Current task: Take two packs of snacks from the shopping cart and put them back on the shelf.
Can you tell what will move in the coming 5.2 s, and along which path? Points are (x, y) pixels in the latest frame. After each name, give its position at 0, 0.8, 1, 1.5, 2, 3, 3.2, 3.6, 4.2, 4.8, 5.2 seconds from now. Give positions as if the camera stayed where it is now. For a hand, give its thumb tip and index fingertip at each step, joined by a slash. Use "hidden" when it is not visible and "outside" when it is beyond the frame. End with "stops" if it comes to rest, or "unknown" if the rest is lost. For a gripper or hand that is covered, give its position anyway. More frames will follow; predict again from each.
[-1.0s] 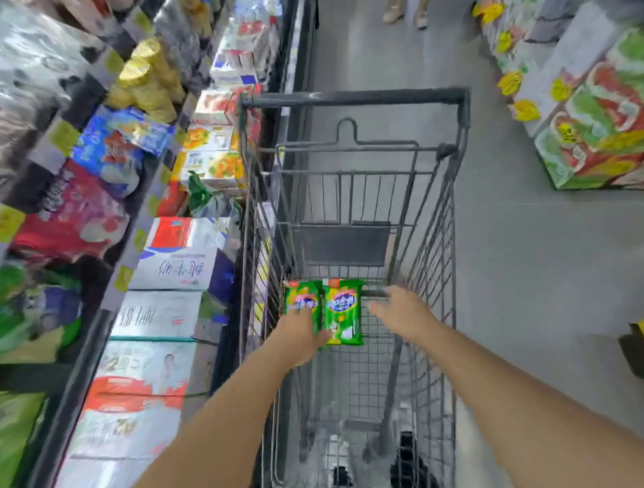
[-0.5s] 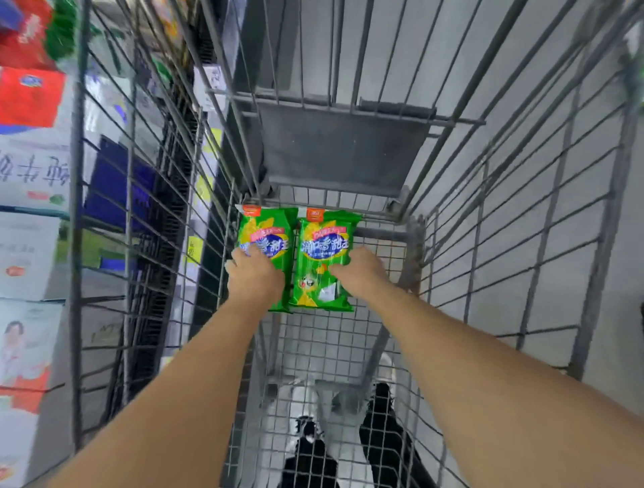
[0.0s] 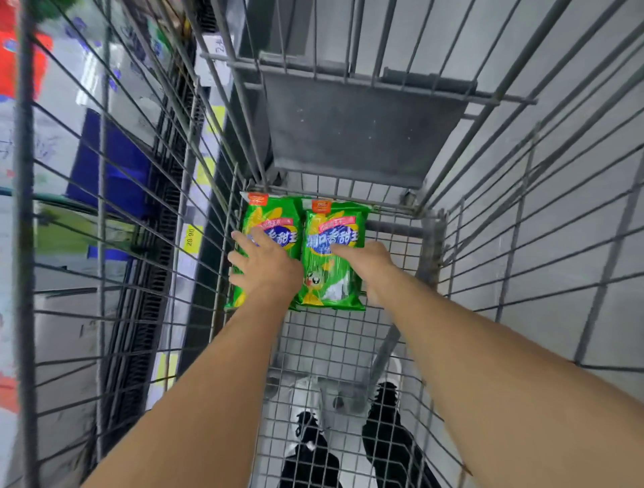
green sausage snack pack: (268, 249) (294, 278) (273, 286) hidden hidden hidden hidden hidden hidden hidden hidden
green sausage snack pack: (333, 255) (359, 269) (366, 277) hidden hidden hidden hidden hidden hidden hidden hidden
left hand: (291, 265)/(251, 231) (316, 275)/(297, 276) (299, 278)/(276, 278) unknown
right hand: (329, 244)/(354, 250) (338, 267)/(366, 262) (337, 272)/(368, 263) unknown

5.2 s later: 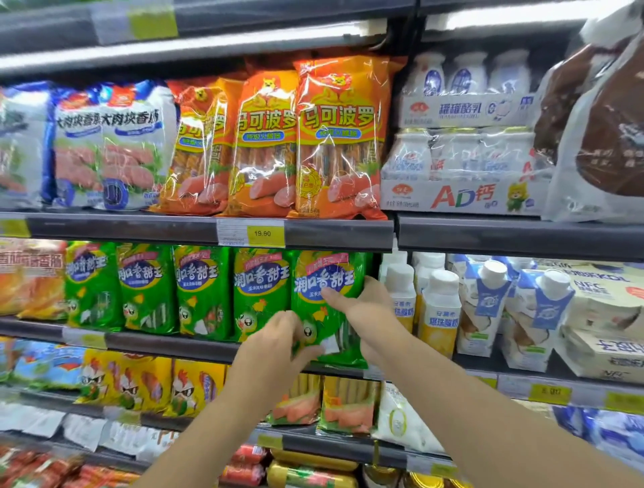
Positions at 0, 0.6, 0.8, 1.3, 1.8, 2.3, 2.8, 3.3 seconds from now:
left hand: (325, 350)/(301, 341) (331, 343)/(317, 329) (327, 350)/(315, 340) (419, 336)/(383, 302) (418, 338)/(388, 315) (414, 339)/(393, 323) (521, 300)/(476, 254) (513, 295)/(475, 261)
right hand: (318, 288)/(339, 283) (326, 305)/(354, 312) (386, 354)/(401, 371) (435, 349)/(454, 359) (433, 344)/(455, 356) (525, 360)/(542, 365) (519, 356)/(541, 370) (517, 354)/(540, 366)

